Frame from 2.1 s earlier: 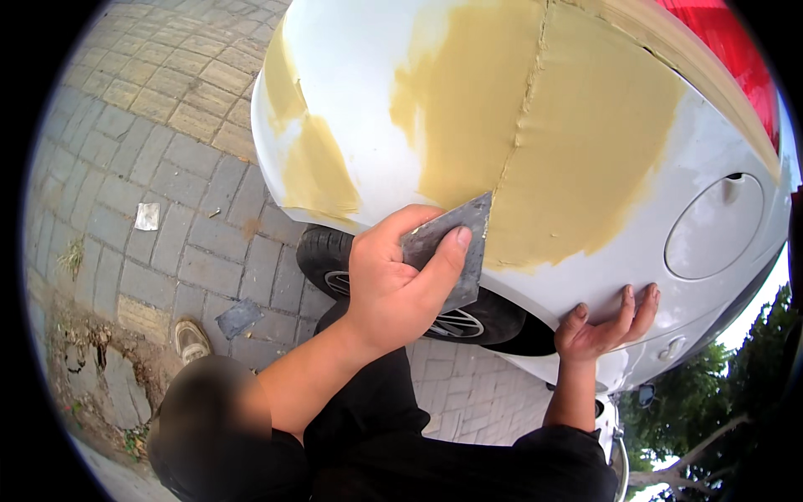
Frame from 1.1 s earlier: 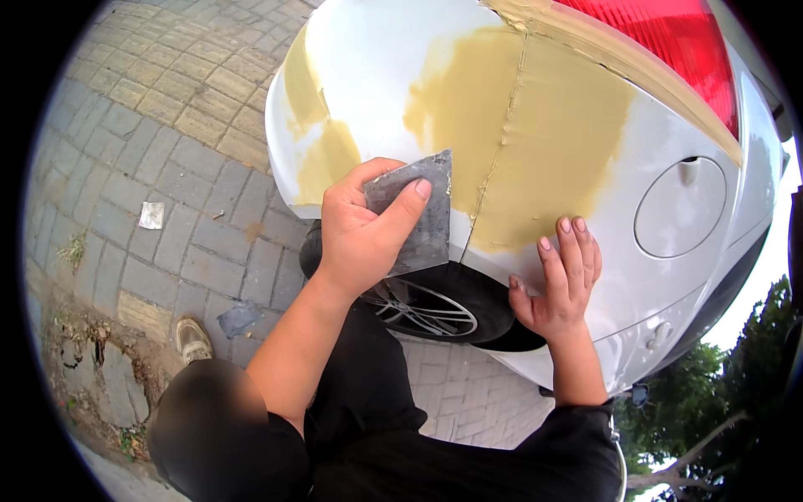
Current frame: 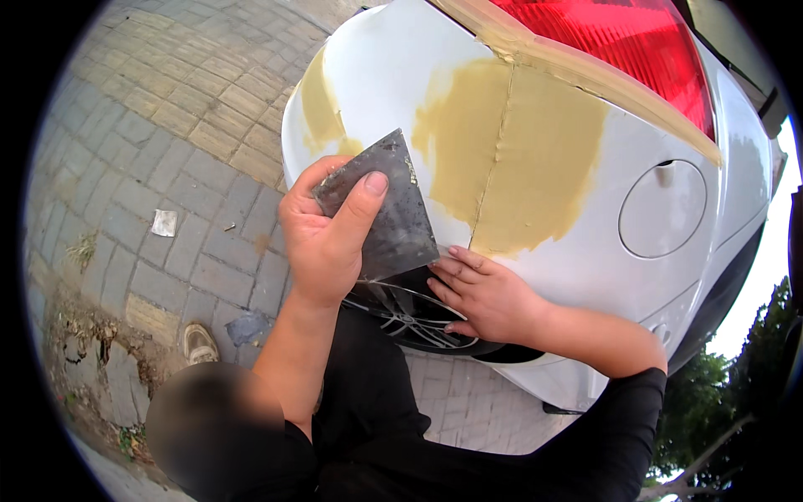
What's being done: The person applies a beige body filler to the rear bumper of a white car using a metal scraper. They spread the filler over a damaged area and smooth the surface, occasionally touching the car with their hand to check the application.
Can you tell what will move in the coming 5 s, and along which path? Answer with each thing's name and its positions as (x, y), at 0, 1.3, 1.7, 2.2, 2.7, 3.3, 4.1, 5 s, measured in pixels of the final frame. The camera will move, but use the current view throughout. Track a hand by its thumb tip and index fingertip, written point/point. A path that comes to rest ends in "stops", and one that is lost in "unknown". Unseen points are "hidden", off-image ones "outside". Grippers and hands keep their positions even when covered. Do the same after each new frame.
gray metal scraper: (383, 207) (459, 198) (477, 193) (484, 186) (493, 171) (491, 172) (489, 179) (488, 181)
left hand: (375, 179)/(372, 163) (465, 193)/(457, 196) (472, 205)/(465, 207) (478, 204)/(471, 207) (486, 200)/(482, 200) (481, 189)/(476, 194) (482, 196)/(476, 199) (485, 189)/(483, 189)
right hand: (452, 321)/(433, 268) (590, 254)/(623, 222) unknown

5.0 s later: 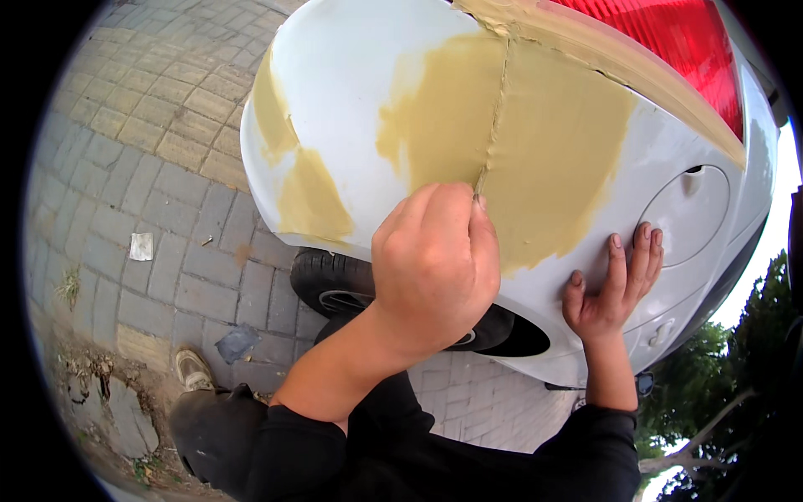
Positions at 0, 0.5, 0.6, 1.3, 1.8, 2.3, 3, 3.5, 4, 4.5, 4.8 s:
gray metal scraper: (477, 191) (467, 192) (467, 196) (463, 207) (469, 199) (468, 149) (457, 163) (450, 182) (447, 189) (432, 201) (439, 201)
left hand: (473, 201)/(470, 202) (472, 188)/(458, 203) (474, 193)/(459, 213) (469, 211)/(457, 238) (475, 200)/(464, 227) (465, 172)/(441, 187) (461, 169)/(422, 187) (462, 185)/(436, 213) (463, 197)/(443, 216) (455, 191)/(440, 207) (460, 192)/(441, 217)
right hand: (583, 270)/(616, 233) (495, 328)/(495, 310) (461, 336)/(451, 322) (434, 276)/(402, 246) (449, 280)/(417, 240) (436, 249)/(416, 215) (449, 241)/(437, 226) (448, 244)/(427, 231) (443, 248)/(413, 230) (427, 252)/(401, 224) (441, 244)/(406, 223)

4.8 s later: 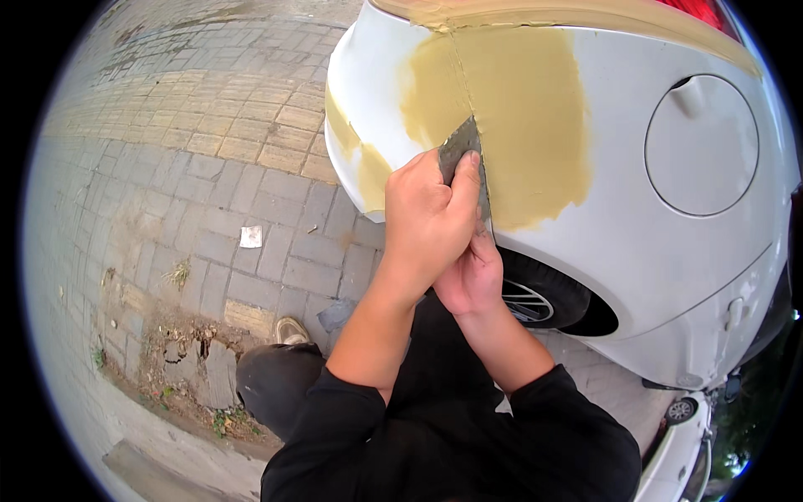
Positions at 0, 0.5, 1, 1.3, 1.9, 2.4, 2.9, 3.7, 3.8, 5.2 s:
gray metal scraper: (467, 169) (472, 161) (451, 181) (452, 184) (437, 180) (435, 180) (410, 153) (412, 166) (412, 166) (387, 246)
left hand: (472, 158)/(464, 180) (478, 159)/(464, 187) (466, 148)/(468, 158) (470, 152)/(472, 163) (455, 143)/(451, 157) (453, 144)/(450, 148) (442, 127)/(427, 136) (450, 134)/(450, 137) (451, 135)/(451, 138) (391, 260)/(384, 243)
right hand: (482, 207)/(448, 191) (484, 212)/(455, 191) (467, 204)/(448, 194) (465, 210)/(450, 199) (446, 217)/(423, 198) (438, 219)/(413, 229) (390, 189)/(350, 209) (390, 206)/(353, 226) (394, 207)/(359, 227) (467, 284)/(480, 246)

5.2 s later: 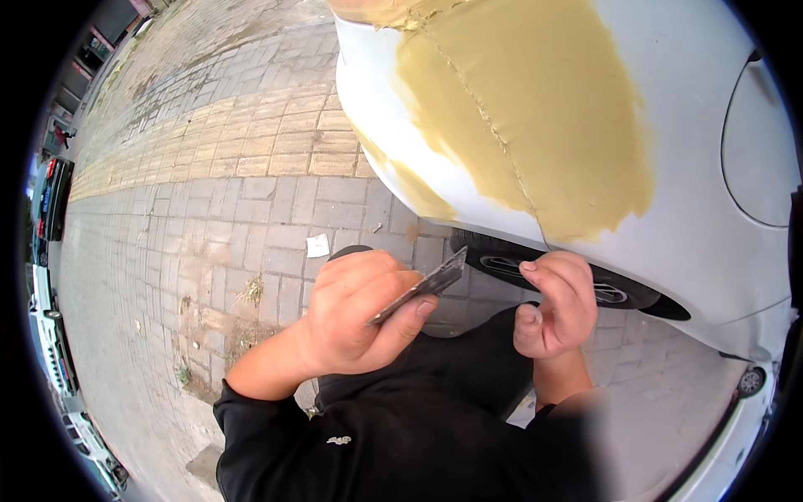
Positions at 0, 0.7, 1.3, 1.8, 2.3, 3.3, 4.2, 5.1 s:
gray metal scraper: (423, 286) (595, 199) (509, 57) (544, 34) (545, 41) (560, 66) (577, 117) (550, 99)
left hand: (429, 299)/(418, 284) (520, 213)/(470, 141) (519, 217)/(478, 155) (522, 219)/(480, 155) unknown
right hand: (515, 313)/(531, 266) (603, 221)/(613, 195) (552, 46)/outside (561, 30)/outside (562, 46)/outside (574, 81)/(614, 30) (587, 124)/(632, 101) (567, 119)/(625, 116)

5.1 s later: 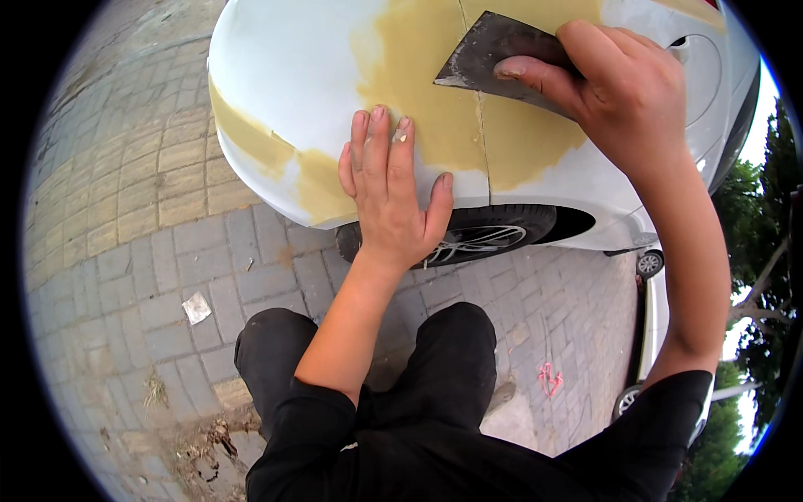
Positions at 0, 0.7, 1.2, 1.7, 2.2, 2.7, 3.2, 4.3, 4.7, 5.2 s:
gray metal scraper: (512, 63) (511, 114) (509, 115) (508, 159) (488, 312) (443, 361) (429, 355) (509, 266) (542, 198) (567, 184)
left hand: (442, 176)/(405, 119) (437, 177)/(401, 121) (437, 179)/(400, 122) (435, 183)/(397, 122) (422, 189)/(383, 124) (425, 297)/(463, 260) (428, 318)/(448, 282) (454, 285)/(463, 260) (466, 221)/(463, 176) (469, 210)/(468, 172)
right hand: (523, 79)/(587, 75) (518, 122)/(570, 116) (519, 127)/(570, 117) (516, 159)/(561, 151) (502, 318)/(526, 299) (443, 367)/(468, 347) (430, 360)/(442, 346) (506, 277)/(509, 257) (540, 207)/(546, 191) (574, 188)/(583, 166)

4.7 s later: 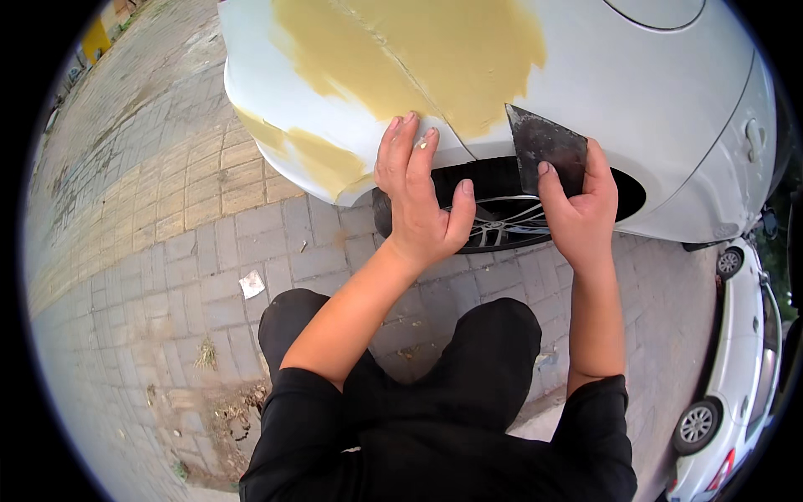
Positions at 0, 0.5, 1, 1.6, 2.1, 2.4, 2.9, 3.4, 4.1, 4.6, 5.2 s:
gray metal scraper: (548, 151) (557, 120) (536, 125) (561, 122) (544, 122) (534, 125) (518, 114) (525, 112) (493, 208) (452, 298) (482, 266)
left hand: (460, 183)/(432, 129) (469, 173)/(443, 127) (475, 172)/(458, 135) (487, 175)/(459, 134) (481, 176)/(449, 140) (483, 176)/(447, 136) (480, 174)/(436, 133) (471, 176)/(427, 131) (441, 202)/(399, 135) (462, 102)/(424, 18) (481, 218)/(499, 161)
right hand: (546, 161)/(553, 142) (567, 125)/(571, 94) (555, 125)/(539, 89) (545, 124)/(567, 99) (523, 123)/(549, 105) (518, 123)/(546, 101) (506, 117)/(537, 96) (518, 120)/(548, 113) (490, 220)/(515, 205) (449, 288)/(460, 280) (479, 253)/(488, 249)

